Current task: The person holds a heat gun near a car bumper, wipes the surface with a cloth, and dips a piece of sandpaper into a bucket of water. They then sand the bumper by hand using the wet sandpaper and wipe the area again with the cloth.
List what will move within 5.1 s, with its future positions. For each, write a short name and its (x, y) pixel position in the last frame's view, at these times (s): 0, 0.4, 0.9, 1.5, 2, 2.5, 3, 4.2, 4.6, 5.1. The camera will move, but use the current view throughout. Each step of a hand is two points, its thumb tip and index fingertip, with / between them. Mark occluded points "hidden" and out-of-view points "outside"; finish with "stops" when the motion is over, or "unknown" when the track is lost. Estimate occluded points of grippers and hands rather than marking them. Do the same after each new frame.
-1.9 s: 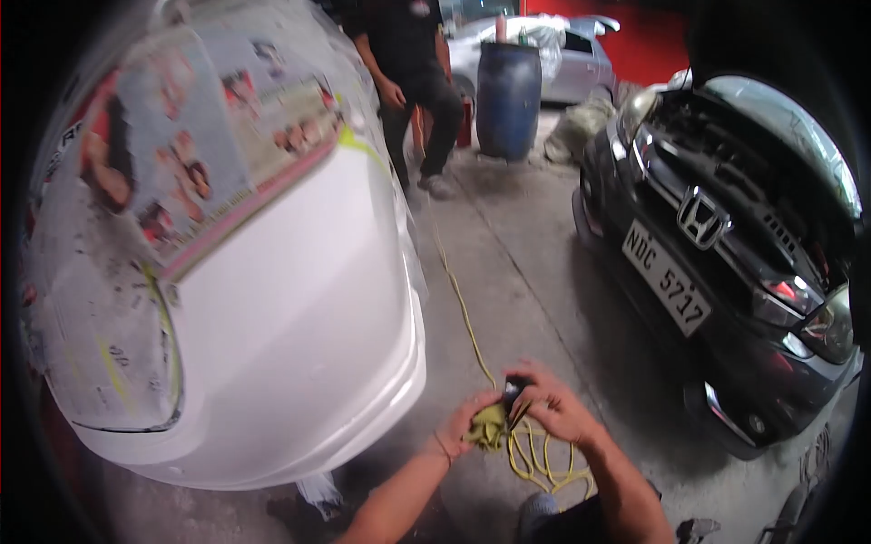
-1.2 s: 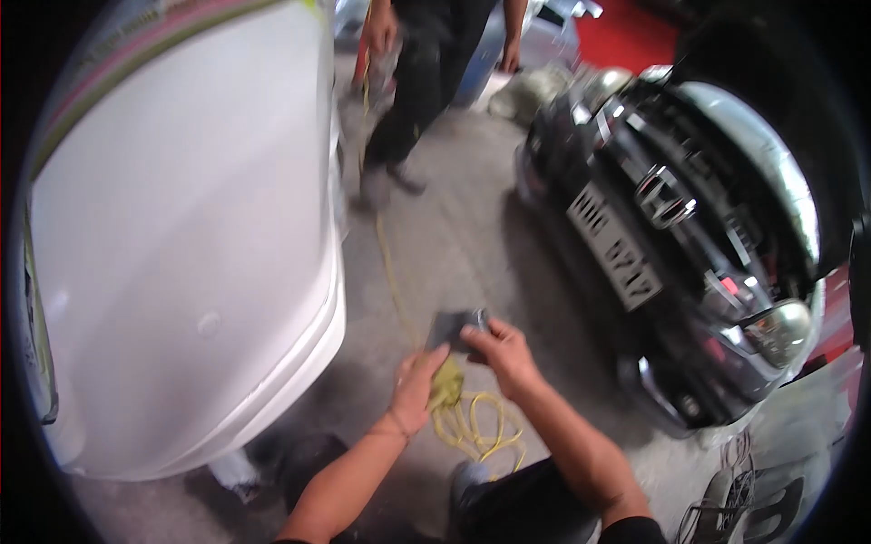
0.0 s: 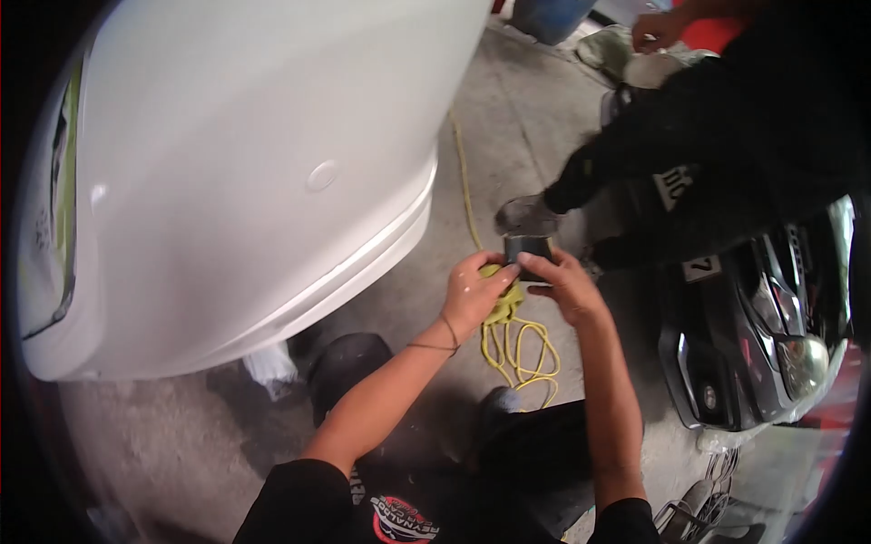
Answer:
black sandpaper wrapped around a sanding block: (528, 257) (516, 250) (513, 161) (528, 93) (443, 219) (438, 218) (449, 204) (507, 255) (487, 267) (465, 279)
yellow cloth: (501, 295) (486, 293) (449, 388) (463, 396) (460, 410) (457, 423) (454, 436) hidden hidden hidden
left hand: (513, 270)/(508, 267) (499, 275)/(490, 267) (474, 388)/(468, 371) (476, 399)/(480, 387) (473, 448)/(486, 436) (477, 447)/(491, 432) (477, 435)/(481, 423) unknown
right hand: (525, 256)/(522, 253) (506, 240)/(504, 233) (500, 143)/(500, 142) (526, 61)/(514, 73) (433, 202)/(436, 213) (429, 204)/(433, 216) (441, 193)/(448, 205) (503, 248)/(507, 249) (431, 287)/(429, 273) (463, 293)/(460, 275)

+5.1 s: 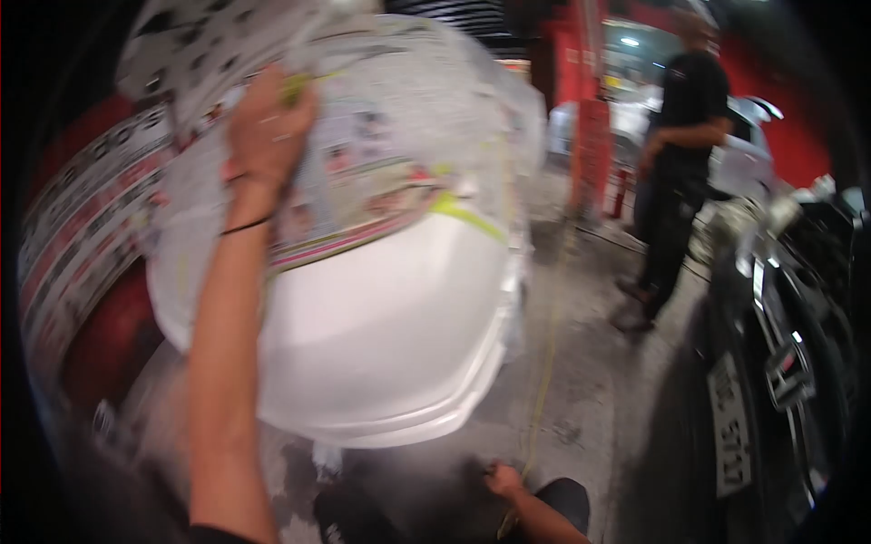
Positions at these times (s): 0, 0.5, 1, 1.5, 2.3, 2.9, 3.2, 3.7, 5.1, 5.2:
black sandpaper wrapped around a sanding block: (491, 471) (478, 445) (462, 415) (461, 411) (465, 410) (454, 416) (463, 410) (465, 411) (506, 393) (512, 398)

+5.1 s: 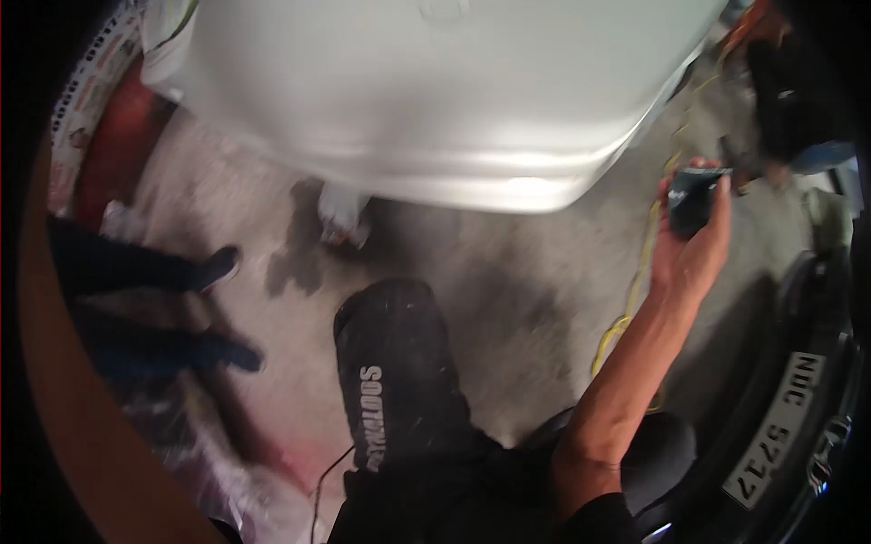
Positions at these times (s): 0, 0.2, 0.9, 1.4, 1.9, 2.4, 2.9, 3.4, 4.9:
black sandpaper wrapped around a sanding block: (691, 200) (658, 202) (696, 227) (593, 197) (570, 189) (548, 182) (554, 179) (563, 179) (543, 178)
yellow cloth: hidden hidden hidden (536, 442) (503, 435) (466, 425) (426, 412) (427, 386) hidden
right hand: (724, 185)/(711, 164) (679, 190)/(669, 179) (718, 217)/(710, 203) (594, 199)/(591, 186) unknown

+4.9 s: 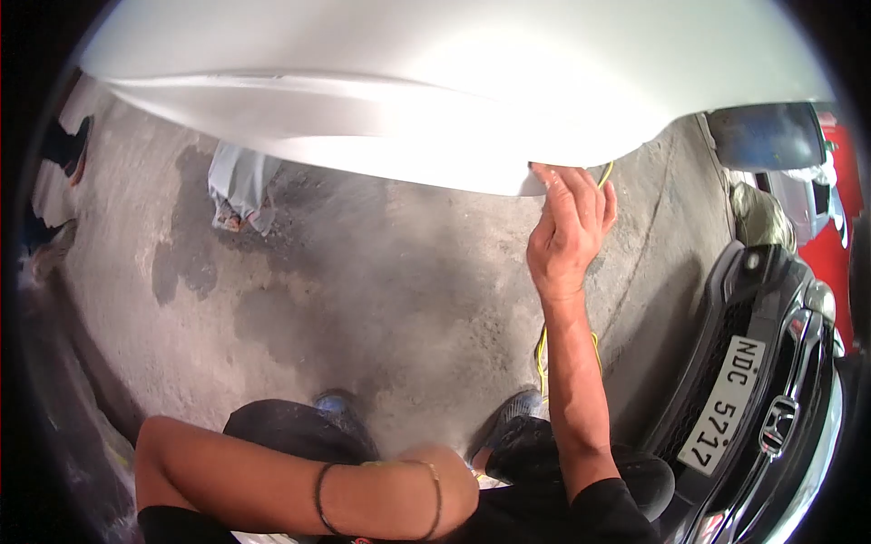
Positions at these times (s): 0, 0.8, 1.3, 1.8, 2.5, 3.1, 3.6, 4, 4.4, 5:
black sandpaper wrapped around a sanding block: (544, 170) (646, 227) (643, 222) (599, 184) (553, 175) (589, 177) (575, 183) (595, 179) (585, 181) (626, 245)
yellow cloth: hidden (571, 339) (611, 189) (539, 402) hidden hidden hidden hidden hidden (564, 190)
left hand: (443, 505)/(442, 492) (559, 361)/(570, 350) (586, 224)/(609, 214) (529, 436)/(542, 416) (478, 477)/(485, 460) (456, 474)/(465, 462) (452, 452)/(464, 437) (447, 446)/(459, 431) (454, 448)/(466, 435) (543, 234)/(553, 227)
right hand: (566, 192)/(559, 168) (644, 232)/(651, 217) (642, 229)/(648, 215) (590, 201)/(601, 182) (567, 193)/(564, 167) (575, 198)/(572, 166) (580, 196)/(569, 166) (573, 201)/(568, 165) (580, 199)/(578, 166) (625, 258)/(634, 236)

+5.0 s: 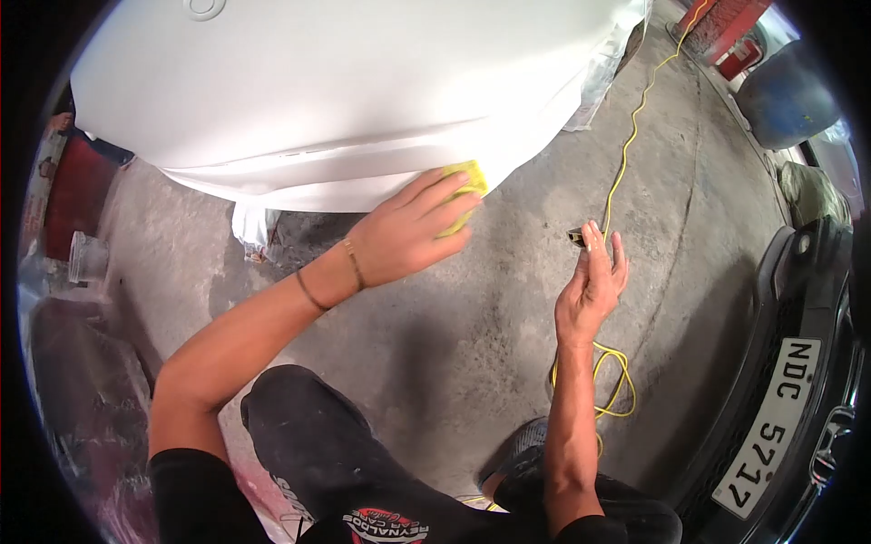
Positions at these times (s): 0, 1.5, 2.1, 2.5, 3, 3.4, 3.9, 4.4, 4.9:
black sandpaper wrapped around a sanding block: (581, 238) (493, 170) (465, 178) (466, 179) (542, 311) (526, 330) (368, 317) (469, 240) (413, 188)
yellow cloth: (463, 192) (361, 455) (312, 435) (355, 350) (448, 190) (502, 178) (336, 314) (316, 364) (264, 425)
left hand: (450, 237)/(456, 229) (388, 495)/(388, 492) (337, 475)/(344, 470) (339, 440)/(350, 437) (441, 232)/(446, 229) (483, 219)/(493, 213) (344, 319)/(342, 296) (339, 391)/(349, 387) (287, 468)/(290, 464)
right hand: (586, 253)/(586, 225) (490, 191)/(474, 164) (465, 200)/(454, 172) (477, 199)/(461, 169) (542, 333)/(552, 312) (536, 338)/(543, 316) (373, 310)/(393, 295) (460, 245)/(481, 216) (414, 223)/(387, 178)

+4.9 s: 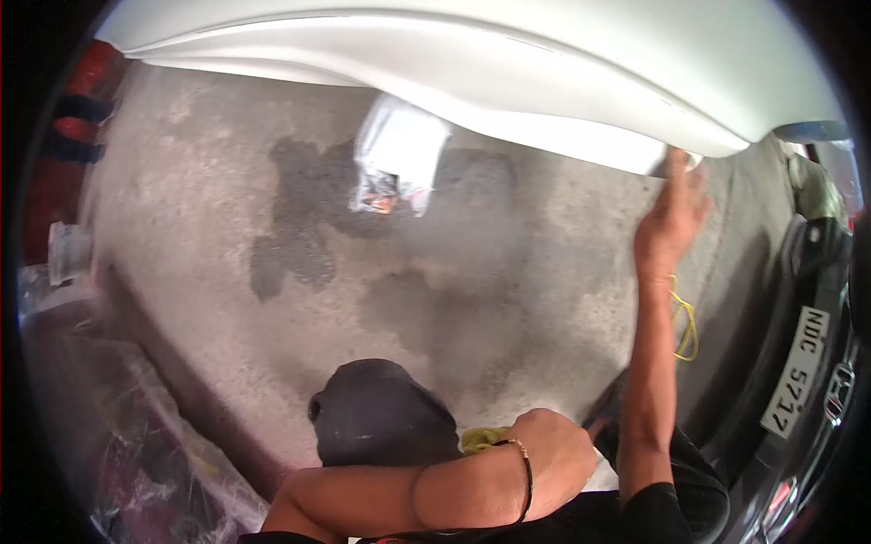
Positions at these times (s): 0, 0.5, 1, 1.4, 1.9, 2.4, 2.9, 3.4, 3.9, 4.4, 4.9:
black sandpaper wrapped around a sanding block: (679, 162) (713, 163) (634, 154) (644, 166) (703, 287) (588, 223) (588, 163) (609, 155) (556, 152) (623, 207) (594, 148)
yellow cloth: (483, 439) (521, 419) (558, 396) (586, 377) (671, 307) (469, 355) (265, 374) (277, 365) (296, 369) (298, 393) (306, 456)
left hand: (560, 476)/(549, 470) (568, 451)/(561, 429) (597, 404)/(588, 383) (584, 378)/(579, 357) (688, 303)/(678, 283) (540, 413)/(523, 379) (354, 414)/(363, 399) (338, 437)/(351, 421) (359, 433)/(365, 420) (379, 455)/(380, 440) (393, 491)/(398, 471)
right hand: (659, 190)/(657, 144) (706, 192)/(701, 152) (651, 191)/(645, 150) (655, 209)/(654, 164) (707, 278)/(696, 256) (620, 197)/(595, 193) (612, 135)/(613, 154) (621, 135)/(625, 150) (577, 128)/(586, 139) (640, 186)/(636, 182) (586, 149)/(581, 142)

